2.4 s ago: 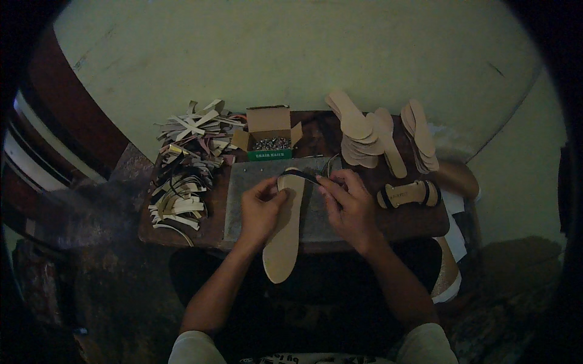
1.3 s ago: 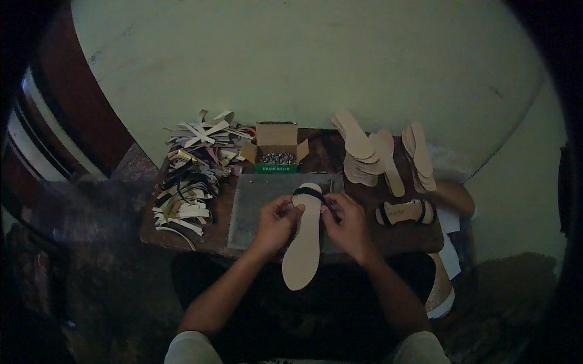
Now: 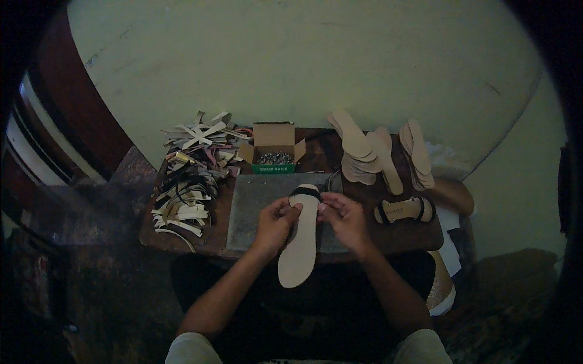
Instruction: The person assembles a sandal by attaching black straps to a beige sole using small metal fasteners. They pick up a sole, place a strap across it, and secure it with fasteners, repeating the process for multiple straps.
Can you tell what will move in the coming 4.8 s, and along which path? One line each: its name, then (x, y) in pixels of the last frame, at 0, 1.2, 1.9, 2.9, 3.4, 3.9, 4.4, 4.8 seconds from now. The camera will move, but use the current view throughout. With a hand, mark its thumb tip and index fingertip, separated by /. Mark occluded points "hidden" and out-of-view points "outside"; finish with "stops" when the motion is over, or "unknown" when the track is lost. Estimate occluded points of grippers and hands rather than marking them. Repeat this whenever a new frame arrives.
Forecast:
beige sandal sole: (301, 237) (306, 234) (309, 234) (314, 235) (309, 235) (306, 238) (306, 237) (302, 240)
black strap: (305, 191) (312, 196) (314, 192) (315, 192) (311, 193) (310, 188) (310, 190) (318, 200)
left hand: (301, 207)/(301, 207) (306, 208)/(303, 206) (313, 209)/(311, 211) (303, 209)/(312, 207) (312, 214)/(313, 208) (310, 211)/(313, 206) (309, 212)/(312, 209) (311, 217)/(311, 215)

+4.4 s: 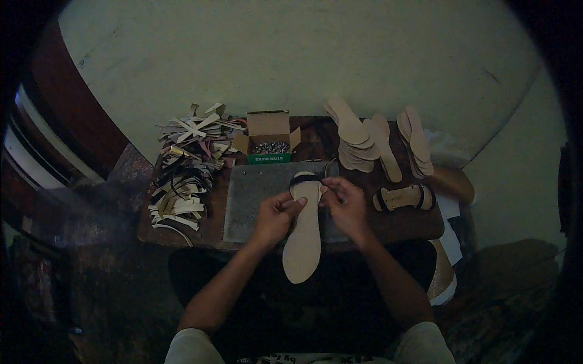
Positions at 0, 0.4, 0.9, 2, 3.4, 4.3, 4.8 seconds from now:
beige sandal sole: (303, 227) (299, 231) (304, 236) (308, 227) (309, 220) stops
black strap: (305, 178) (314, 189) (316, 186) (300, 173) (303, 175) stops
left hand: (305, 202)/(308, 198) (308, 207)/(307, 204) (314, 211)/(313, 215) (300, 193)/(305, 201) (302, 196)/(303, 202) (306, 196)/(301, 204) (307, 198)/(303, 200)
right hand: (322, 189)/(321, 183) (316, 195)/(318, 179) (320, 192)/(320, 184) (314, 196)/(314, 194) (317, 194)/(317, 190) stops

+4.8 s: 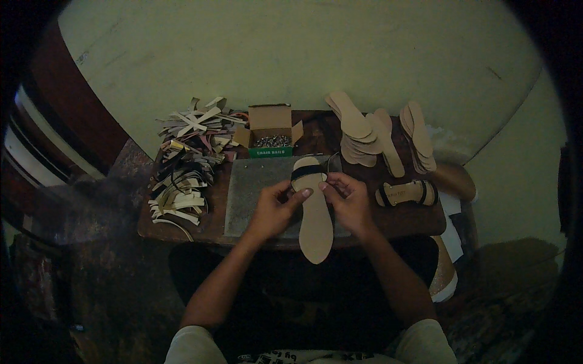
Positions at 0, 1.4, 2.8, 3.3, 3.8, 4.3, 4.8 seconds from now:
beige sandal sole: (313, 211) (306, 214) (306, 212) (312, 222) (290, 216) (284, 212) (293, 220)
black strap: (308, 169) (304, 172) (306, 173) (321, 173) (289, 157) (282, 156) (295, 162)
left hand: (309, 192)/(305, 194) (302, 190)/(305, 193) (303, 190)/(306, 190) (315, 201)/(314, 205) (284, 181)/(285, 192) (281, 180)/(282, 186) (292, 185)/(294, 196)
right hand: (322, 185)/(322, 180) (317, 188)/(319, 184) (319, 186)/(320, 174) (324, 182)/(326, 171) (341, 165)/(337, 159) (322, 179)/(321, 172) (325, 189)/(328, 184)

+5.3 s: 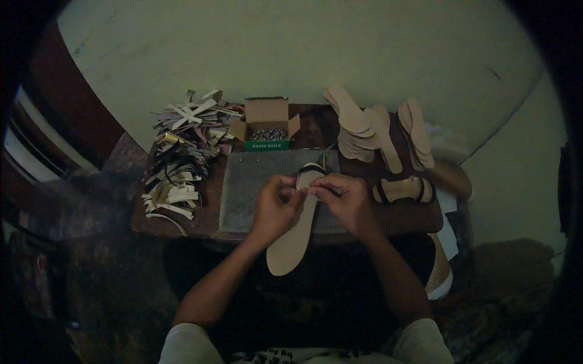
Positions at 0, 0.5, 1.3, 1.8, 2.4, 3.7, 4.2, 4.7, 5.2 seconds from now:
beige sandal sole: (297, 224) (295, 225) (298, 220) (301, 210) (302, 209) (313, 204) (314, 205) (311, 207) (284, 213)
black strap: (311, 168) (312, 170) (318, 175) (322, 176) (321, 178) (329, 194) (327, 195) (328, 195) (309, 171)
small metal tack: (308, 188) (304, 192) hidden hidden hidden hidden hidden hidden (293, 182)
left hand: (305, 192)/(295, 184) (302, 193)/(296, 186) (305, 197)/(297, 185) (308, 196)/(298, 185) (307, 198)/(294, 192) (312, 209)/(300, 201) (315, 207)/(300, 202) (314, 204)/(299, 197) (296, 189)/(289, 189)
right hand: (315, 191)/(313, 185) (313, 196)/(310, 189) (317, 198)/(314, 192) (318, 199)/(316, 192) (317, 199)/(316, 193) (317, 204)/(319, 191) (316, 203)/(317, 190) (319, 200)/(316, 192) (304, 186)/(305, 166)

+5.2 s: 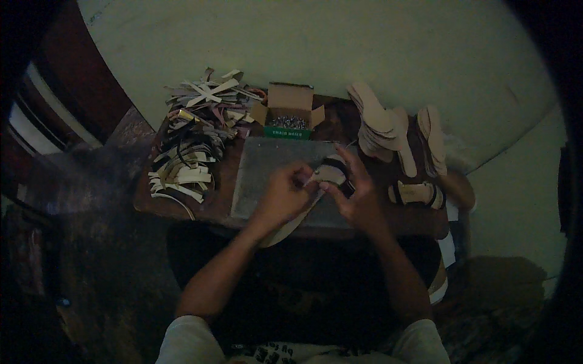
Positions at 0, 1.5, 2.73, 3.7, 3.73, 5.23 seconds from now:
beige sandal sole: (305, 205) (274, 173) (268, 179) (314, 196) (314, 196) (322, 192)
black strap: (335, 164) (262, 114) (273, 117) (315, 139) (315, 139) (324, 152)
small metal tack: (318, 174) (255, 136) (260, 137) (302, 159) (302, 159) (311, 164)
small metal tack: hidden hidden (303, 184) (331, 170) (331, 170) (336, 169)
left hand: (319, 181)/(312, 180) (265, 138)/(256, 146) (271, 142)/(263, 149) (314, 165)/(306, 169) (314, 165)/(306, 170) (322, 170)/(310, 177)
right hand: (329, 179)/(333, 158) (299, 121)/(297, 119) (309, 190)/(307, 181) (335, 176)/(335, 171) (335, 176)/(336, 170) (339, 173)/(343, 167)

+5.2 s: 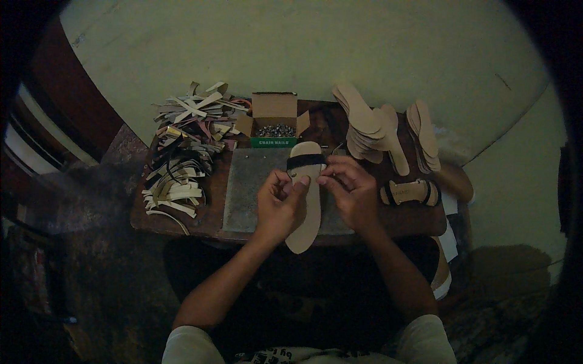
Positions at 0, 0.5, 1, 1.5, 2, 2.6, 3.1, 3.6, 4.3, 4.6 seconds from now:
beige sandal sole: (307, 200) (308, 203) (309, 206) (309, 208) (305, 206) (310, 208) (310, 199) (311, 205) (310, 210) (301, 219)
black strap: (306, 160) (312, 165) (310, 169) (312, 172) (300, 157) (306, 160) (304, 167) (318, 167) (318, 165) (318, 158)
small metal tack: (293, 173) (298, 177) (297, 179) (299, 182) (289, 174) (296, 177) (299, 178) stops
small metal tack: (320, 176) hidden hidden hidden (314, 173) (322, 174) hidden hidden (330, 173) (324, 188)
left hand: (305, 178)/(293, 186) (309, 184)/(295, 191) (309, 185)/(296, 193) (310, 187)/(298, 192) (302, 179)/(291, 187) (307, 183)/(296, 191) (307, 180)/(295, 182) (313, 186)/(300, 191) (313, 187)/(304, 192) (312, 191)/(305, 190)
right hand: (323, 180)/(326, 173) (323, 181)/(327, 169) (321, 182)/(325, 168) (320, 183)/(323, 172) (314, 182)/(318, 177) (317, 180)/(319, 181) (320, 181)/(324, 169) (326, 179)/(321, 168) (323, 179)/(318, 172) (329, 166)/(328, 160)

